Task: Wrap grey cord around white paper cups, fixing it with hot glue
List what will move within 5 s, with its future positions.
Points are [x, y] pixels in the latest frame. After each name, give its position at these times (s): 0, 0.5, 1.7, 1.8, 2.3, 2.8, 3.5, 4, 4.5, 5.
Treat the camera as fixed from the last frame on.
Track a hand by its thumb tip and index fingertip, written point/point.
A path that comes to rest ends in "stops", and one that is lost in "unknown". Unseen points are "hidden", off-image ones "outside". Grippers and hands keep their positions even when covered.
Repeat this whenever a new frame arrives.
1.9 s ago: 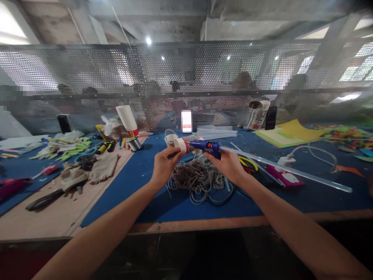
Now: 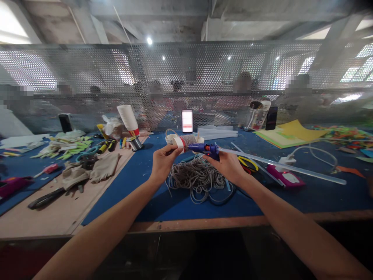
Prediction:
cord-wrapped paper cup with red stripe: [186, 144] [187, 145] [191, 148] [191, 148] [193, 150] [195, 153] [197, 156] [200, 160] stops
blue hot glue gun: [206, 149] [210, 144] [224, 145] [223, 147] hidden hidden hidden hidden hidden hidden
left hand: [183, 149]/[182, 147] [183, 149]/[183, 148] [187, 153]/[186, 151] [187, 153]/[187, 151] [188, 153]/[189, 153] [191, 157]/[192, 156] [193, 159]/[194, 159] [196, 163]/[196, 163] stops
right hand: [206, 156]/[209, 153] [207, 152]/[209, 151] [223, 147]/[230, 152] [223, 148]/[230, 149] [207, 151]/[209, 148] [204, 155]/[205, 150] [205, 153]/[203, 153] [206, 152]/[205, 152] stops

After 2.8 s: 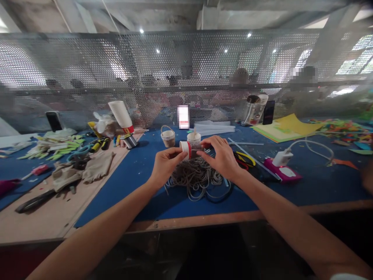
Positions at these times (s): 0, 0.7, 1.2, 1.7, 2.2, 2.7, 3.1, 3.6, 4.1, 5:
cord-wrapped paper cup with red stripe: [191, 149] [193, 153] [197, 157] [198, 159] [198, 159] [199, 159] [199, 160] [200, 161] [201, 163] [196, 148]
left hand: [187, 154]/[188, 153] [189, 156]/[190, 156] [192, 160]/[193, 160] [192, 161]/[194, 162] [192, 161]/[193, 163] [192, 162]/[193, 164] [193, 162]/[194, 165] [193, 163]/[194, 165] [195, 165]/[195, 166] [187, 153]/[189, 151]

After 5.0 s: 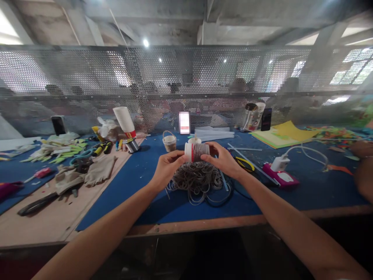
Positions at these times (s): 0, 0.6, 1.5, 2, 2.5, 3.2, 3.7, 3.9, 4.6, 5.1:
cord-wrapped paper cup with red stripe: [197, 152] [194, 154] [193, 153] [193, 149] [190, 148] [189, 149] [189, 149] [189, 148] [188, 149] [184, 145]
blue hot glue gun: hidden hidden hidden [218, 151] [221, 150] [223, 135] [220, 130] [216, 131] [210, 146] [206, 149]
left hand: [189, 157]/[190, 156] [187, 156]/[188, 158] [189, 160]/[190, 161] [187, 157]/[188, 158] [185, 155]/[185, 155] [184, 154]/[185, 153] [185, 154]/[185, 153] [184, 154]/[185, 153] [185, 154]/[185, 151] [183, 153]/[182, 150]
right hand: [201, 157]/[203, 146] [206, 153]/[204, 144] [205, 156]/[204, 156] [220, 142]/[218, 141] [225, 150]/[229, 155] [228, 140]/[226, 146] [221, 139]/[221, 140] [217, 141]/[217, 144] [204, 154]/[205, 153] [203, 157]/[206, 152]

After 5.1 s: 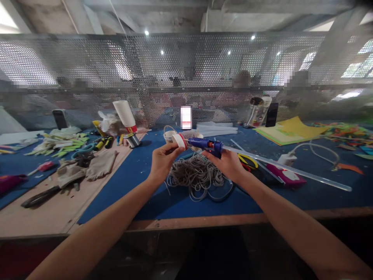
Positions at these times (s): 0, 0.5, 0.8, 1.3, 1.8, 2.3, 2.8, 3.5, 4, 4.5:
blue hot glue gun: [208, 145] [208, 146] [208, 146] [207, 146] [207, 146] [207, 147] [206, 148] [206, 148] [211, 139] [211, 136]
right hand: [205, 153]/[208, 148] [204, 154]/[208, 149] [204, 154]/[207, 149] [204, 154]/[208, 149] [204, 154]/[208, 149] [205, 155]/[208, 150] [204, 155]/[208, 150] [204, 155]/[208, 151] [210, 148]/[211, 145] [213, 145]/[215, 143]

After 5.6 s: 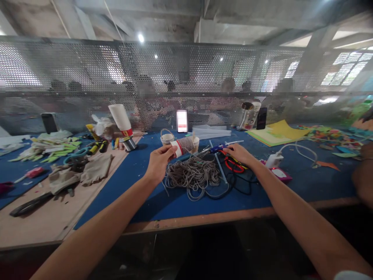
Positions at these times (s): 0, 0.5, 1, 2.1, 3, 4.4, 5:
cord-wrapped paper cup with red stripe: [182, 146] [184, 147] [184, 145] [189, 151] [192, 154] [194, 156] [196, 158]
left hand: [178, 147]/[178, 147] [180, 148]/[180, 148] [181, 151]/[182, 147] [187, 156]/[187, 154] [188, 159]/[189, 158] [189, 160]/[189, 160] [190, 162]/[191, 162]
right hand: [223, 149]/[227, 155] [225, 150]/[227, 151] [192, 159]/[193, 153] [193, 145]/[192, 145] [195, 145]/[194, 146] [195, 145]/[196, 148] [196, 146]/[197, 148]

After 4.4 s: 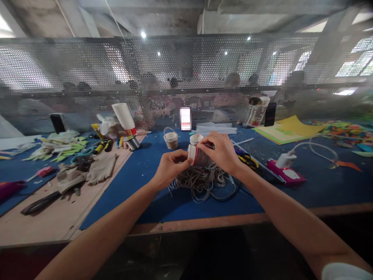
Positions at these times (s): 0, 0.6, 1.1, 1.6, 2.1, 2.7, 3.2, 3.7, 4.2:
cord-wrapped paper cup with red stripe: [198, 156] [201, 158] [199, 152] [195, 149] [194, 151] [193, 151] [191, 146] stops
blue hot glue gun: [235, 152] [235, 152] [235, 152] [235, 152] [235, 152] [235, 152] [235, 152] [230, 151] [232, 131]
left hand: [194, 161]/[194, 161] [194, 163]/[196, 163] [193, 158]/[193, 156] [187, 151]/[188, 150] [188, 153]/[189, 153] [189, 154]/[190, 154] [186, 152]/[187, 150] stops
right hand: [200, 144]/[200, 147] [201, 145]/[202, 147] [211, 134]/[204, 138] [202, 145]/[202, 141] [202, 146]/[199, 137] [202, 148]/[201, 149] [226, 139]/[225, 139] [232, 151]/[238, 153] [237, 137]/[235, 140]

